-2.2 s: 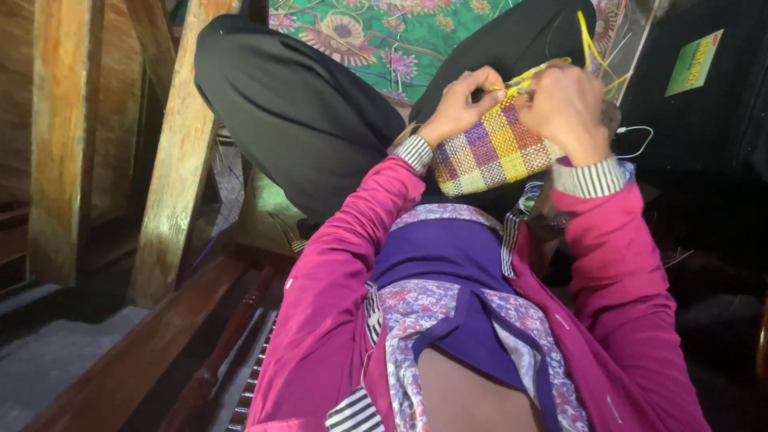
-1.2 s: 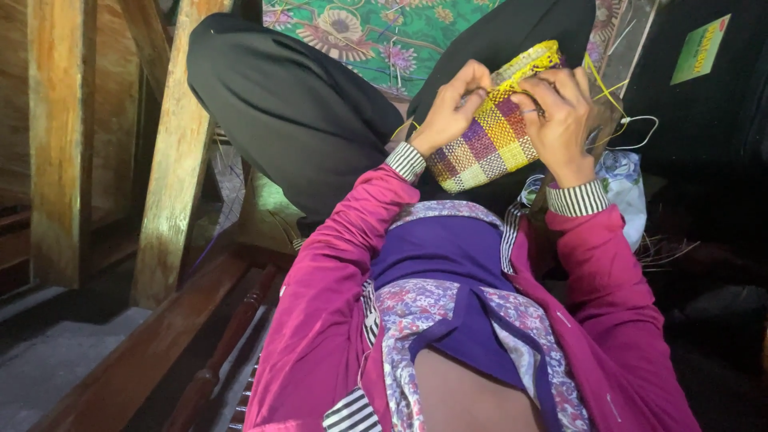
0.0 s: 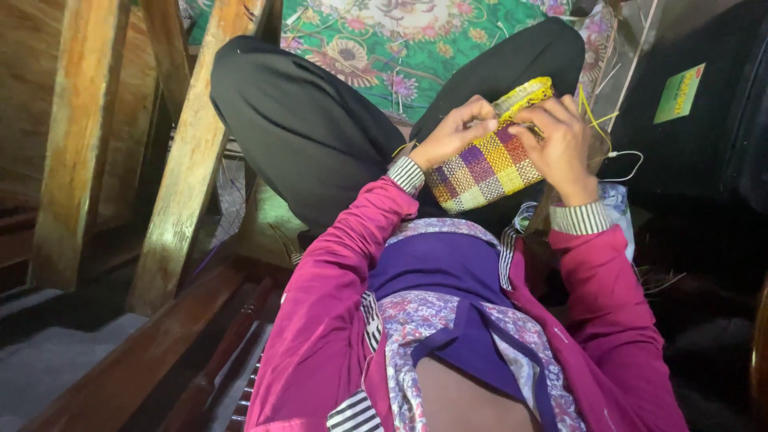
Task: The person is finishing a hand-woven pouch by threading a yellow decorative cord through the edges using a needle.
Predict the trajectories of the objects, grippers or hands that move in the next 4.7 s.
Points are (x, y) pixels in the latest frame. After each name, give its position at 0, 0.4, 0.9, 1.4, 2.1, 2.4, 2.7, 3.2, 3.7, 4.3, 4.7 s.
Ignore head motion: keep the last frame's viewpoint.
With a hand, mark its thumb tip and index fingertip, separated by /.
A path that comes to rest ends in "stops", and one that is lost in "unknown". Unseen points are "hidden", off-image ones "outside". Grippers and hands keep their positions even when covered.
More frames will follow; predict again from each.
left hand: (493, 123)/(496, 124) (491, 121)/(495, 107) (494, 111)/(490, 119) (491, 122)/(490, 125) (495, 112)/(491, 119) (492, 112)/(488, 112) (490, 109)/(495, 101) (479, 112)/(489, 98) (490, 100)/(495, 94) (496, 102)/(494, 106) (486, 101)/(489, 94)
right hand: (510, 125)/(518, 122) (523, 126)/(520, 124) (510, 117)/(514, 118) (504, 126)/(513, 128) (519, 116)/(525, 126) (515, 120)/(518, 111) (521, 109)/(516, 111) (524, 116)/(524, 115) (528, 119)/(523, 116) (515, 109)/(521, 113) (519, 110)/(518, 113)

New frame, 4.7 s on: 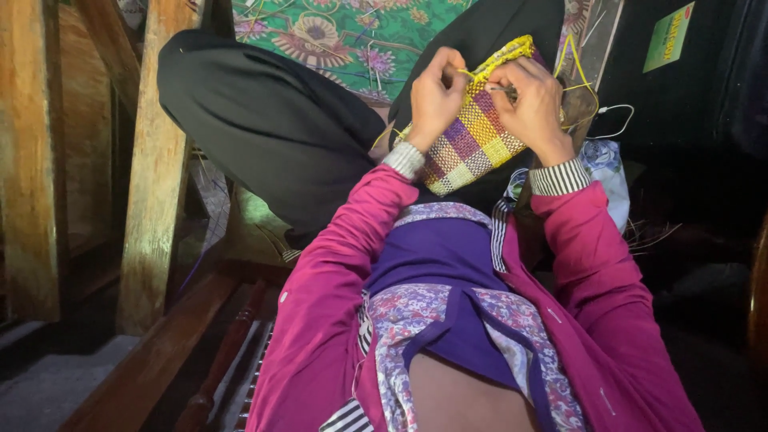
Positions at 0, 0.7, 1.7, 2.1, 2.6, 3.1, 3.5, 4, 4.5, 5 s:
yellow decorative cord: (577, 72) (576, 74) (571, 75) (570, 72) (563, 71) (565, 67) (567, 71) (599, 73) (584, 78) (581, 78)
metal needle: (499, 86) (503, 79) hidden hidden hidden (496, 74) (495, 80) (517, 82) (503, 78) hidden
left hand: (459, 77)/(461, 68) (466, 63)/(464, 65) (453, 58)/(444, 79) (467, 78)/(466, 69) (462, 75)/(467, 73) (457, 77)/(466, 76) (473, 74)/(467, 78) (474, 94)/(474, 60) (469, 97)/(467, 66) (484, 109)/(486, 98)
right hand: (496, 83)/(494, 86) (488, 77)/(491, 76) (492, 89)/(492, 85) (507, 96)/(500, 92) (484, 76)/(484, 81) (481, 72)/(502, 92) (495, 80)/(498, 86) (518, 93)/(525, 80) (512, 80)/(515, 83) (505, 83)/(513, 91)

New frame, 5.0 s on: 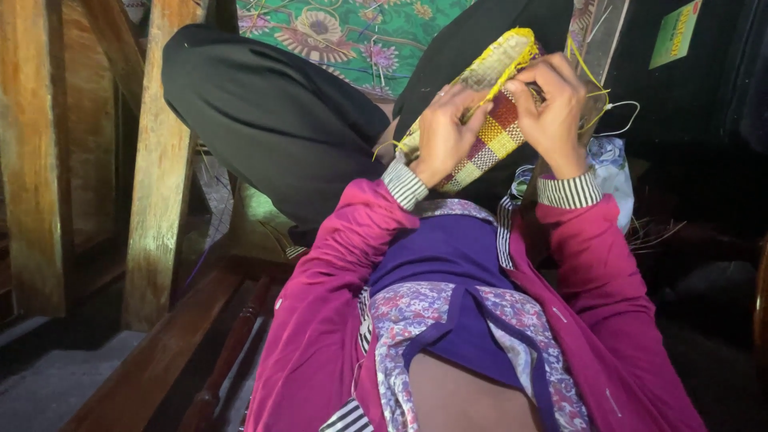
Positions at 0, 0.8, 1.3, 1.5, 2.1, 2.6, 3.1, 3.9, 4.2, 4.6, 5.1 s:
checkered woven pouch: (490, 114) (424, 104) (415, 102) (411, 100) (408, 89) (410, 88) (427, 114) (427, 110) (434, 111) stops
yellow decorative cord: (588, 74) (550, 72) (549, 71) (546, 71) (547, 66) (556, 63) (552, 67) (526, 116) (530, 120) (531, 133) (469, 186)
metal needle: hidden hidden hidden hidden hidden (480, 112) (470, 107) (454, 99) (453, 102) (453, 105) (452, 108)
left hand: (490, 105)/(492, 94) (456, 126)/(453, 121) (440, 128)/(446, 104) (436, 119)/(434, 112) (433, 98)/(434, 84) (427, 94)/(426, 86) (418, 105)/(421, 94) (425, 101)/(432, 88) (438, 96)/(436, 88) (438, 94)/(437, 86) (436, 99)/(444, 87)
right hand: (511, 79)/(519, 87) (471, 108)/(470, 96) (465, 100)/(460, 91) (464, 94)/(457, 91) (461, 82)/(449, 68) (466, 92)/(468, 93) (484, 104)/(481, 99) (453, 101)/(459, 100) (459, 113)/(465, 118) (465, 110)/(467, 100) (459, 117)/(454, 111)

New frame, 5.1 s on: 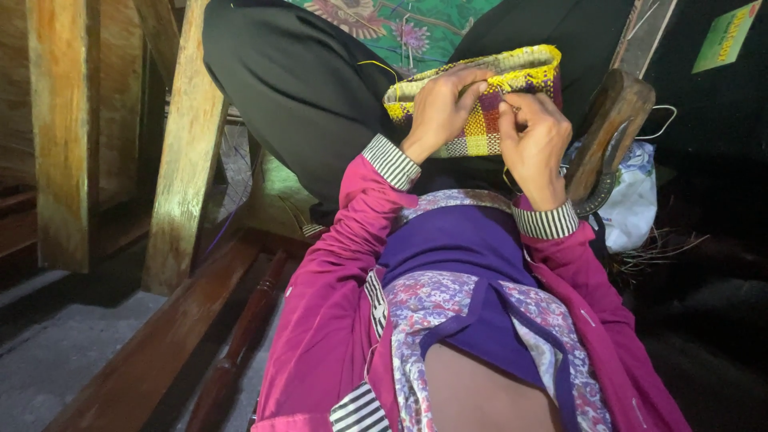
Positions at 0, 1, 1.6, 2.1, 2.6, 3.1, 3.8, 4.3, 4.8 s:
checkered woven pouch: (480, 102) (488, 91) (502, 93) (448, 116) (458, 75) (493, 44) (476, 89) (468, 85) (466, 88)
yellow decorative cord: (509, 180) (500, 178) (506, 175) (508, 176) (434, 165) (398, 153) (403, 151) (413, 69) (492, 123)
metal needle: (502, 96) (511, 106) hidden hidden (507, 103) (512, 111) (520, 124) (487, 133) hidden
left hand: (484, 85)/(493, 73) (506, 110)/(513, 100) (514, 118)/(525, 107) (514, 115)/(516, 116) (494, 107)/(496, 108) (487, 129)/(467, 131) (484, 162)/(470, 160) (403, 52)/(427, 35) (477, 131)/(480, 99)
right hand: (508, 106)/(503, 99) (514, 115)/(512, 115) (513, 118)/(513, 120) (532, 130)/(533, 121) (495, 106)/(482, 106) (505, 102)/(497, 111) (511, 123)/(520, 116) (481, 136)/(485, 139) (546, 116)/(525, 104)

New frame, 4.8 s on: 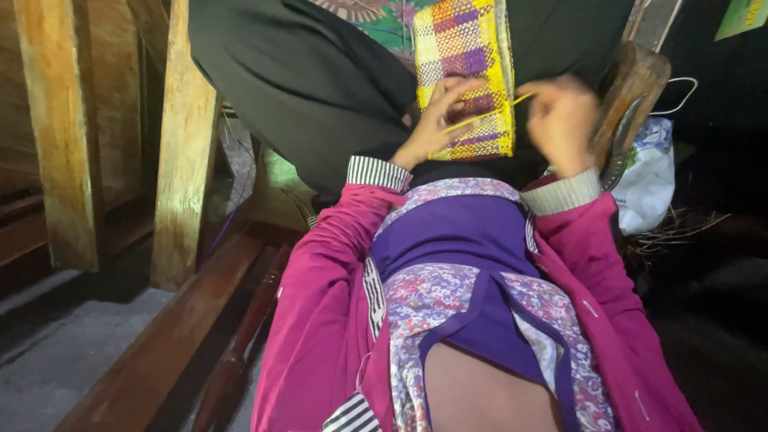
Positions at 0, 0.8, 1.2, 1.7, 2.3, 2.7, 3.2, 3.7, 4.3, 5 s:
checkered woven pouch: (466, 74) (462, 74) (457, 70) (451, 71) (452, 72) (459, 75) (461, 79) (473, 80) (473, 82) (489, 44)
yellow decorative cord: (494, 110) (597, 102) (591, 93) (584, 96) (581, 99) (586, 103) (650, 60) (615, 57) (602, 65) (592, 71)
left hand: (478, 119)/(481, 86) (481, 127)/(486, 108) (489, 124)/(489, 114) (474, 139)/(468, 139) (477, 128)/(473, 120) (461, 82)/(485, 75) (470, 112)/(475, 111) (479, 119)/(479, 114) (466, 125)/(477, 120) (458, 121)/(457, 108)
right hand: (551, 101)/(528, 89) (506, 110)/(498, 97) (500, 108)/(500, 96) (501, 105)/(508, 99) (495, 108)/(490, 100) (503, 114)/(501, 113) (576, 85)/(554, 75) (495, 121)/(496, 145) (511, 103)/(513, 99) (476, 114)/(474, 102)

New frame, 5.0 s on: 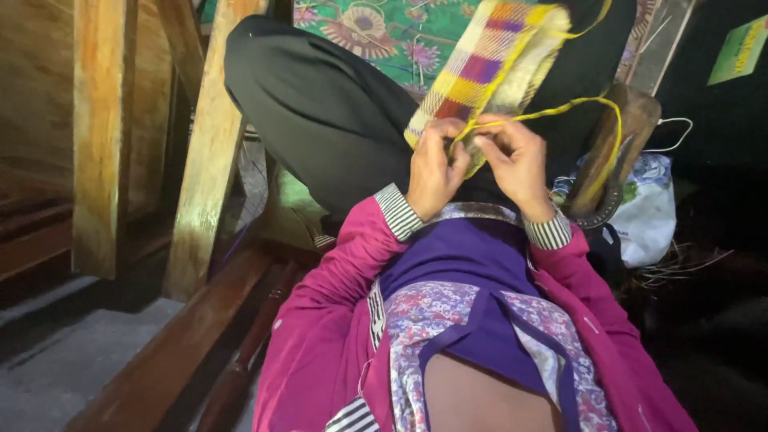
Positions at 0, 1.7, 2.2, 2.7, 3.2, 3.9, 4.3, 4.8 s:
checkered woven pouch: (490, 78) (490, 85) (443, 110) (481, 112) (469, 78) (448, 68) (487, 101) (487, 101)
yellow decorative cord: (582, 103) (492, 140) (582, 233) (572, 196) (513, 149) (611, 201) (635, 223) (549, 197)
left hand: (461, 145)/(460, 133) (428, 105)/(429, 104) (417, 153)/(410, 142) (452, 150)/(440, 156) (478, 141)/(473, 117) (503, 123)/(520, 113) (571, 181)/(586, 181) (564, 176)/(590, 158)
right hand: (477, 140)/(475, 128) (532, 173)/(518, 171) (734, 275)/(719, 283) (658, 203)/(653, 206) (536, 124)/(521, 122) (724, 249)/(713, 211) (744, 205)/(749, 170) (583, 161)/(585, 137)

